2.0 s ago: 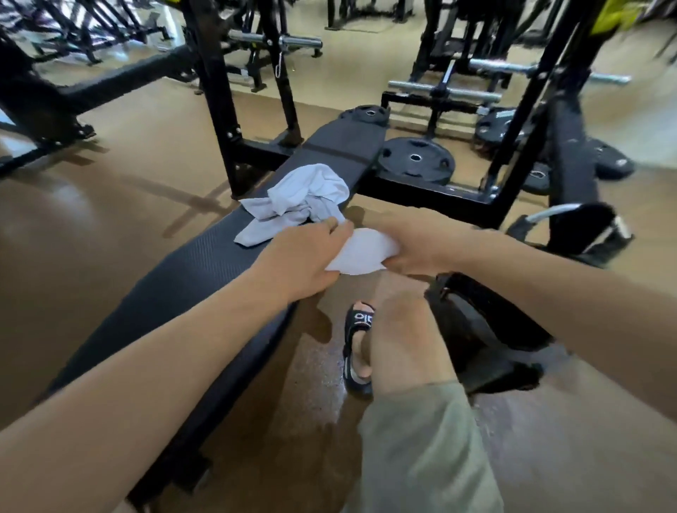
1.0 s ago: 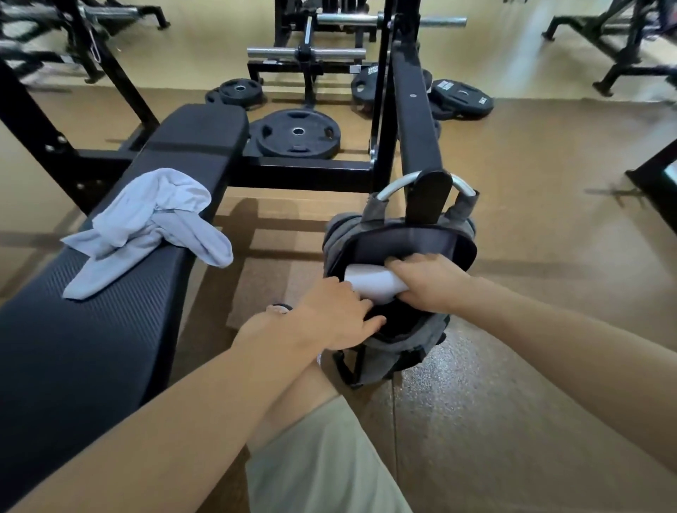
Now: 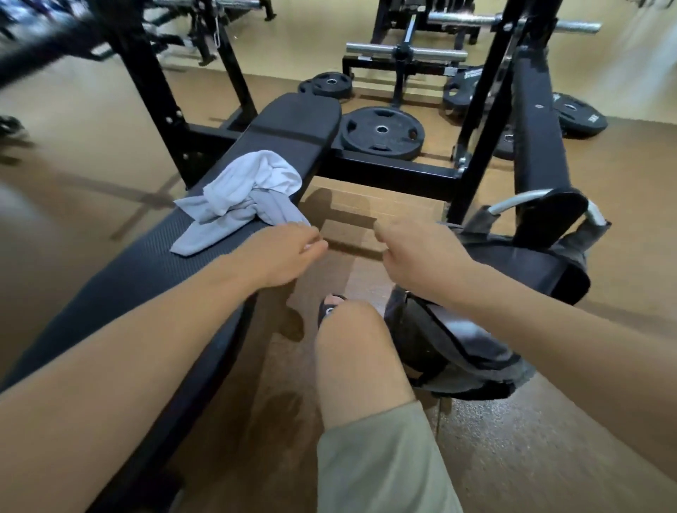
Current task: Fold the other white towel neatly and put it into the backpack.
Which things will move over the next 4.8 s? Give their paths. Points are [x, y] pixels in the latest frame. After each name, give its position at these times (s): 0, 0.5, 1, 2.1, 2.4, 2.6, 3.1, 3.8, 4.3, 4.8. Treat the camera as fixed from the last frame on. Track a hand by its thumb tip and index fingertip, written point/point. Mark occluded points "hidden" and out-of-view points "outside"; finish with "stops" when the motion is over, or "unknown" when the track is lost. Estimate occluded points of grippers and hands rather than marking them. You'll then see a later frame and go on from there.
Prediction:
white towel: [241, 182] [244, 182] [228, 184] [120, 297] [38, 367] [80, 357] [89, 339] [68, 299] [110, 354] [80, 338]
left hand: [325, 242]/[313, 257] [222, 243]/[218, 224] [213, 238]/[201, 223] [11, 267]/[5, 301] [7, 285]/outside outside outside outside [24, 287]/[29, 315] outside
right hand: [390, 244]/[386, 241] [243, 203]/[237, 177] [217, 172]/[215, 169] [136, 210]/[123, 218] [52, 257]/[34, 246] [58, 278]/[57, 280] [142, 261]/[103, 239] [67, 254]/[57, 207] [6, 254]/outside [17, 243]/[84, 215]

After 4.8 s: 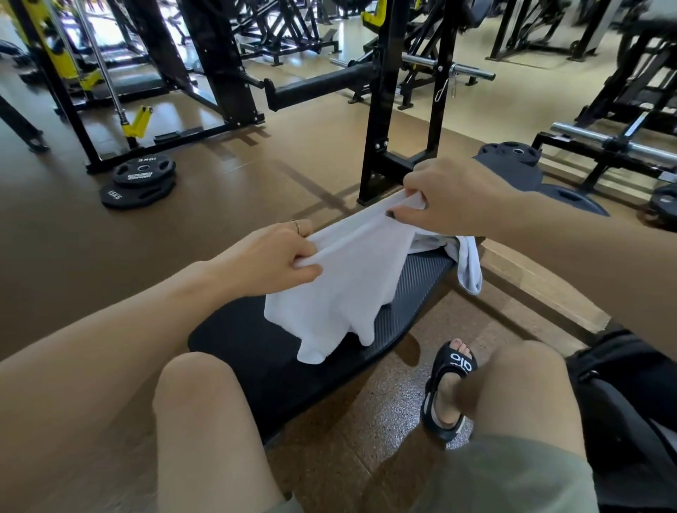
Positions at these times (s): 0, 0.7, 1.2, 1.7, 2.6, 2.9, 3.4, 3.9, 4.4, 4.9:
white towel: [344, 277] [329, 266] [318, 295] [344, 282] [349, 285] [343, 281] [362, 270] [352, 256] [339, 249] [334, 252]
left hand: [315, 265]/[281, 266] [317, 225]/[287, 242] [316, 229]/[293, 232] [328, 217]/[311, 225] [332, 224]/[336, 222] [325, 223]/[331, 219] [337, 239]/[321, 251] [278, 264]/[274, 265] [241, 229]/[242, 232] [237, 208]/[242, 207]
right hand: [388, 206]/[420, 203] [398, 235]/[386, 215] [322, 238]/[328, 240] [342, 219]/[358, 222] [355, 207]/[357, 210] [351, 200]/[363, 207] [356, 181]/[365, 177] [405, 161]/[403, 147] [435, 181]/[426, 179] [440, 191]/[425, 192]

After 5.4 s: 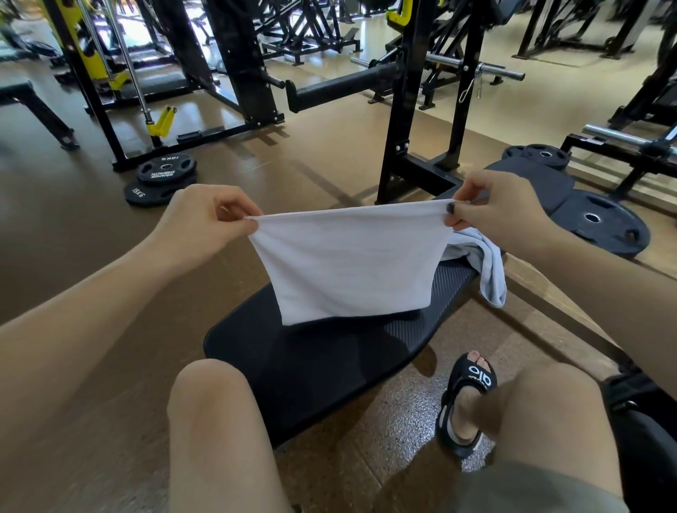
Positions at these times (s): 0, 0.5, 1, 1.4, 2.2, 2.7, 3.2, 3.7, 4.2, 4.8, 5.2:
white towel: [353, 261] [342, 251] [335, 241] [322, 237] [329, 319] [327, 318] [322, 315] stops
left hand: [256, 225]/[263, 220] [249, 212]/[251, 209] [246, 201]/[245, 199] [244, 257]/[244, 256] [266, 400]/[265, 398] [293, 354]/[292, 324] [278, 345]/[259, 324] [260, 346]/[258, 334] [263, 352]/[256, 325] [278, 308]/[260, 289] [280, 304]/[261, 283]
right hand: [459, 204]/[460, 207] [459, 195]/[459, 200] [414, 180]/[414, 175] [406, 230]/[403, 229] [419, 356]/[411, 353] [365, 346]/[356, 321] [315, 339]/[321, 306] [283, 324]/[290, 293] [265, 312]/[264, 289] [327, 275]/[329, 254] [346, 278]/[358, 258]

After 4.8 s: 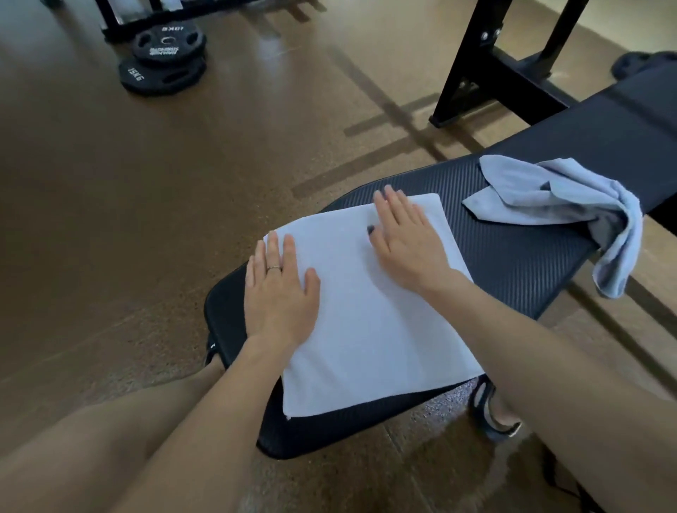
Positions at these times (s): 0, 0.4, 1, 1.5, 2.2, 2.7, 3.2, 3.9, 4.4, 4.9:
white towel: [365, 304] [365, 304] [377, 302] [392, 308] [436, 298] [429, 297] [428, 297] [422, 294] [435, 294] [428, 289]
left hand: [307, 269]/[283, 237] [310, 264]/[284, 228] [262, 256]/[274, 236] [285, 229]/[291, 215] [427, 196]/[426, 205] [429, 201]/[431, 204] [426, 194]/[427, 199] [438, 195]/[432, 199] [465, 264]/[468, 223] [442, 422]/[455, 350]
right hand: [378, 228]/[384, 197] [412, 241]/[428, 209] [291, 415]/[285, 379] [303, 413]/[291, 397] [495, 349]/[491, 349] [498, 348]/[494, 345] [499, 349]/[499, 347] [495, 346]/[498, 346] [496, 348]/[490, 318] [477, 377]/[465, 321]

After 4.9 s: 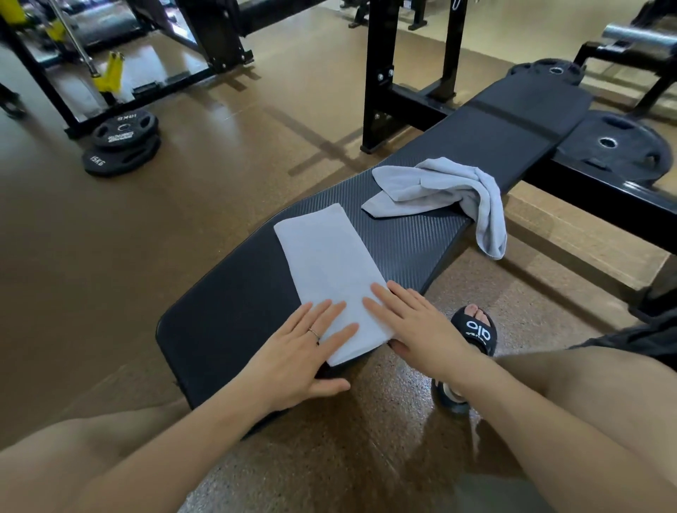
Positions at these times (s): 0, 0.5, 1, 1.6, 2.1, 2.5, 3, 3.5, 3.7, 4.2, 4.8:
white towel: [333, 277] [333, 280] [337, 287] [335, 276] [335, 274] [335, 273] [334, 271] [330, 258] [329, 256] [329, 254] [326, 251]
left hand: [350, 376]/[356, 318] [340, 372]/[332, 338] [324, 349]/[329, 345] [309, 294]/[307, 306] [312, 301]/[315, 289] [312, 297]/[314, 292] [323, 328]/[316, 297] [312, 293]/[310, 284] [303, 267]/[307, 270] [306, 263]/[301, 245] [312, 278]/[308, 255]
right hand: [388, 341]/[366, 296] [392, 327]/[375, 312] [386, 327]/[382, 334] [374, 280]/[383, 295] [375, 286]/[377, 271] [350, 326]/[341, 298] [370, 320]/[352, 289] [360, 266]/[359, 253] [357, 250]/[364, 247] [355, 248]/[365, 234] [352, 268]/[336, 249]

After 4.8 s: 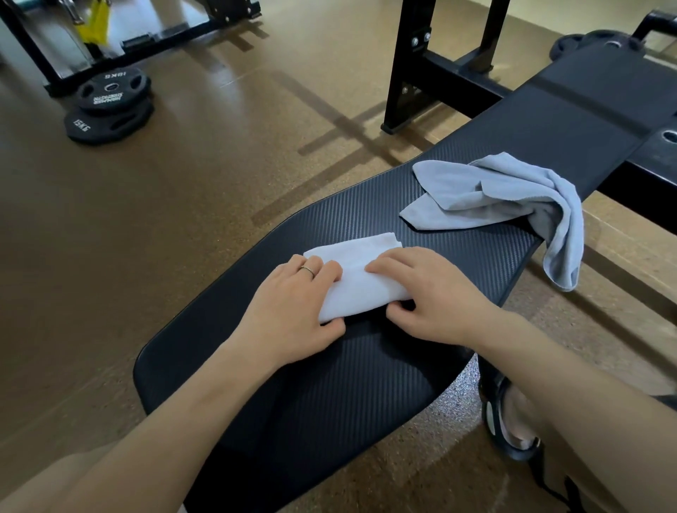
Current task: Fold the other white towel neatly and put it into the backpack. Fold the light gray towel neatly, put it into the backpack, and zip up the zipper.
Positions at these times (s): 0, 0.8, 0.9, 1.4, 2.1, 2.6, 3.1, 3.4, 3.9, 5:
white towel: [357, 276] [353, 300] [354, 314] [376, 398] [458, 407] outside outside outside outside hidden
left hand: [339, 317]/[332, 282] [322, 290]/[311, 302] [322, 304]/[307, 319] [357, 416]/[334, 406] [452, 405]/[438, 381] outside outside outside outside [523, 281]/[520, 244]
right hand: [393, 305]/[371, 276] [374, 272]/[386, 273] [375, 285]/[387, 286] [395, 372]/[396, 354] [525, 438]/[495, 352] outside outside outside outside [596, 273]/[600, 247]

